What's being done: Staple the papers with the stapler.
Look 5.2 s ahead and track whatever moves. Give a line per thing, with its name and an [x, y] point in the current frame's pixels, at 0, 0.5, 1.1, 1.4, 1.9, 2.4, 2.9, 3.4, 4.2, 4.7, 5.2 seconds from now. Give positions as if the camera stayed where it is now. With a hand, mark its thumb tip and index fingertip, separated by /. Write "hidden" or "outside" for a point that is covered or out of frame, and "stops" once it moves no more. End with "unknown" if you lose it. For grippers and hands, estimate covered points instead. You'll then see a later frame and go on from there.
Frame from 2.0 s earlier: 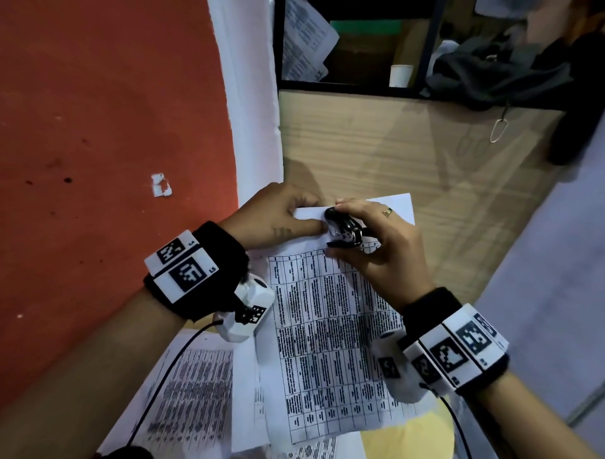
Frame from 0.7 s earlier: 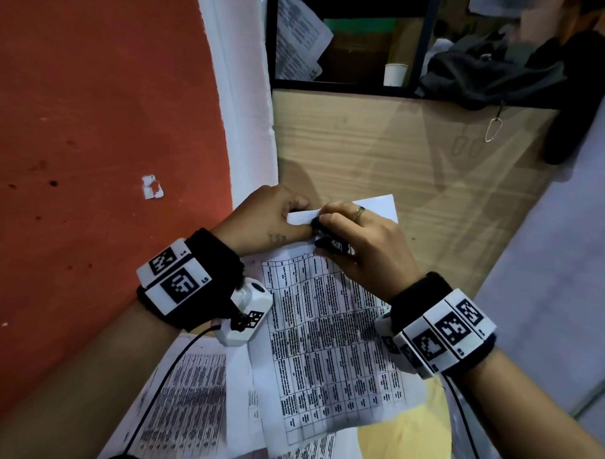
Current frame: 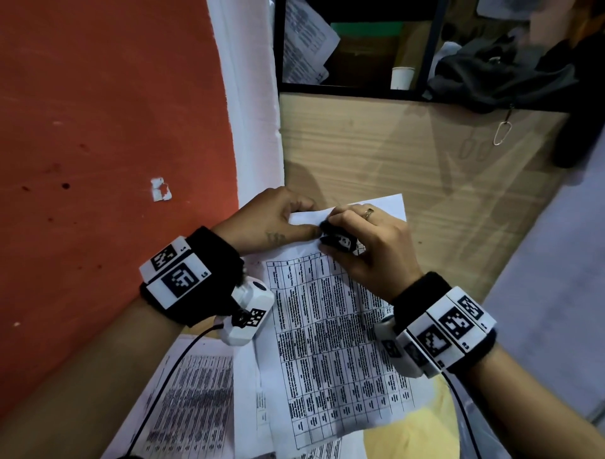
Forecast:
black staple remover: [338, 237] [343, 232] [346, 252] [363, 304] [353, 362] [346, 394] [345, 414] [344, 418] [348, 413] [345, 344] [353, 316]
set of printed sheets: [333, 326] [338, 325] [301, 309] [237, 353] [218, 399] [212, 408] [197, 405] stops
set of printed sheets: [331, 450] [331, 450] [331, 450] [331, 450] [331, 450] [331, 450] [331, 450] [331, 450] [336, 354] [334, 357] [337, 345]
left hand: [327, 230]/[316, 234] [324, 227]/[326, 224] [304, 229]/[300, 228] [252, 274]/[247, 275] [226, 333]/[233, 321] [240, 356]/[241, 339] [256, 383]/[245, 360] [299, 393]/[272, 365] [290, 376]/[282, 373] [295, 355]/[290, 349] [301, 312]/[271, 284]
right hand: [322, 239]/[332, 227] [321, 244]/[330, 220] [329, 259]/[341, 249] [346, 312]/[359, 304] [341, 371]/[351, 363] [338, 403]/[348, 395] [334, 427]/[347, 413] [335, 429]/[348, 415] [336, 425]/[351, 414] [333, 361]/[340, 339] [337, 339]/[341, 310]

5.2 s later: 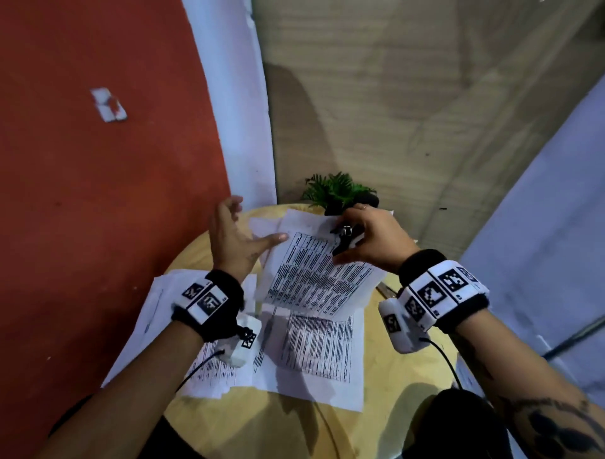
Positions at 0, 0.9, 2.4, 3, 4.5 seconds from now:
black staple remover: [348, 236] [333, 179] [323, 171] [334, 159] [344, 203]
set of printed sheets: [320, 265] [320, 257] [305, 276] [306, 275] [274, 234]
left hand: [288, 236]/[249, 206] [310, 172]/[304, 170] [308, 181]/[315, 167] [310, 168]/[317, 150] [286, 149]/[281, 152]
right hand: [330, 261]/[334, 229] [314, 209]/[322, 160] [310, 183]/[318, 161] [302, 180]/[316, 149] [321, 220]/[340, 197]

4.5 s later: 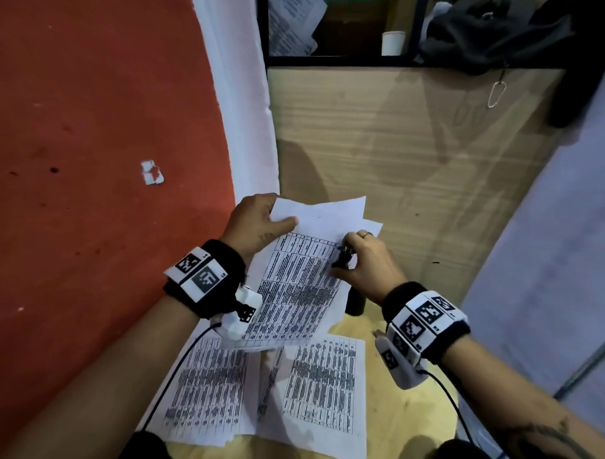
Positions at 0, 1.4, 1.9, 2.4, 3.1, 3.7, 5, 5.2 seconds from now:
black staple remover: [345, 256] [332, 215] [331, 219] [329, 222] [340, 209] [346, 200] [345, 257] [334, 254]
set of printed sheets: [298, 276] [303, 302] [307, 313] [310, 314] [319, 298] [307, 275] [268, 275] [273, 277]
left hand: [303, 216]/[297, 216] [324, 210]/[311, 209] [327, 218]/[314, 211] [322, 223]/[312, 216] [318, 205]/[316, 202] [336, 201]/[324, 195] [278, 207]/[269, 208] [274, 211]/[275, 209]
right hand: [327, 269]/[342, 251] [321, 234]/[324, 199] [321, 229]/[321, 205] [320, 226]/[323, 211] [317, 222]/[327, 199] [318, 208]/[338, 202] [323, 272]/[330, 256] [321, 270]/[319, 254]

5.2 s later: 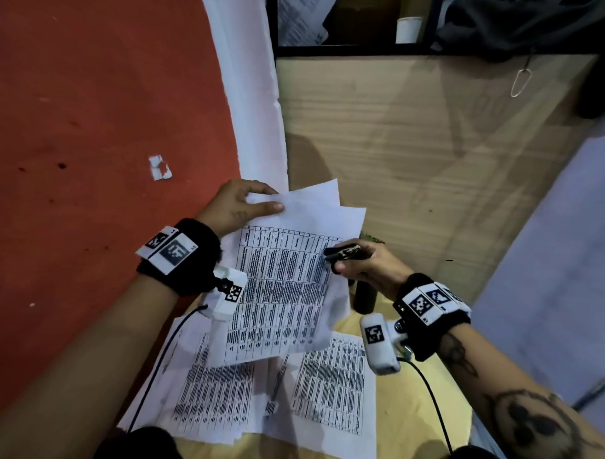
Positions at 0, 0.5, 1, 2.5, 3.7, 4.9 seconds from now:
black staple remover: [345, 254] [374, 240] [367, 285] [353, 398] [376, 345] [378, 229]
set of printed sheets: [282, 279] [307, 256] [247, 314] [206, 373] stops
set of printed sheets: [323, 390] [323, 390] [323, 390] [323, 390] [323, 342] [332, 269]
left hand: [282, 209]/[284, 206] [211, 210]/[211, 205] [219, 297]/[212, 295] [303, 357]/[274, 337] [289, 334]/[287, 322] [302, 217]/[255, 152]
right hand: [332, 271]/[329, 253] [376, 256]/[361, 234] [349, 287]/[355, 281] [340, 409]/[355, 405] [358, 353]/[370, 343] [356, 259]/[358, 223]

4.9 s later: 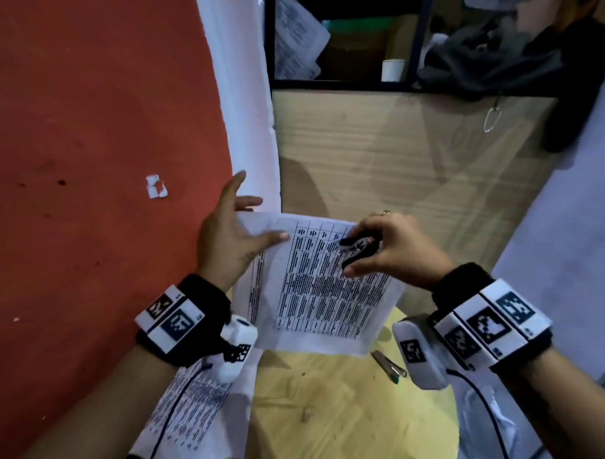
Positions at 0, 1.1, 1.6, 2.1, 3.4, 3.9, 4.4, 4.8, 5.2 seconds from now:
black staple remover: [360, 248] [370, 225] [342, 215] [334, 222] [338, 219] [349, 238] [334, 251] [341, 248] [338, 232]
set of printed sheets: [317, 284] [335, 285] [337, 297] [337, 302] [327, 286] [318, 277] [300, 285] [316, 286] [324, 303]
left hand: [290, 235]/[248, 175] [334, 217]/[322, 214] [329, 212]/[317, 213] [336, 220]/[316, 218] [317, 219]/[311, 222] [301, 224]/[294, 226] [299, 240]/[305, 236] [317, 237]/[312, 234] [324, 234]/[311, 236]
right hand: [340, 276]/[342, 242] [341, 255]/[347, 216] [332, 236]/[330, 199] [329, 231]/[324, 210] [322, 225]/[332, 213] [333, 246]/[343, 236] [327, 275]/[323, 246] [326, 269]/[330, 241] [331, 248]/[330, 221]

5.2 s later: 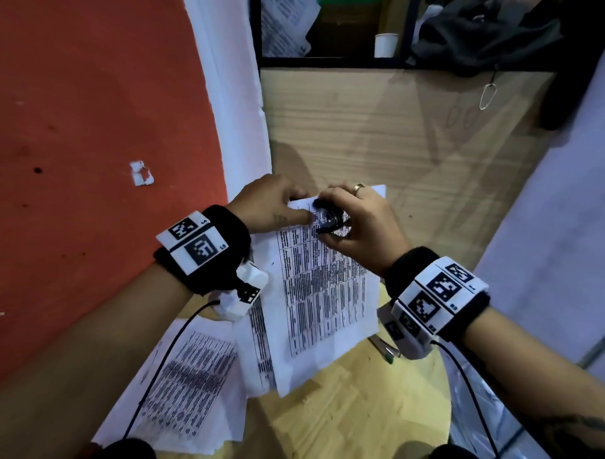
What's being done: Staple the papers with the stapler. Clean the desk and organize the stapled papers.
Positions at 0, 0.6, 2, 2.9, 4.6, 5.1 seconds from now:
black staple remover: [330, 215] [332, 221] [338, 219] [363, 343] [357, 376] [357, 376]
set of printed sheets: [317, 289] [325, 296] [308, 291] [203, 350] [204, 369] [204, 369]
left hand: [315, 218]/[302, 220] [318, 217]/[307, 219] [322, 210]/[297, 213] [217, 288]/[216, 285] [339, 429]/[333, 391] outside/[390, 454]
right hand: [323, 232]/[321, 204] [324, 229]/[319, 206] [321, 224]/[330, 214] [351, 353]/[359, 347] unknown

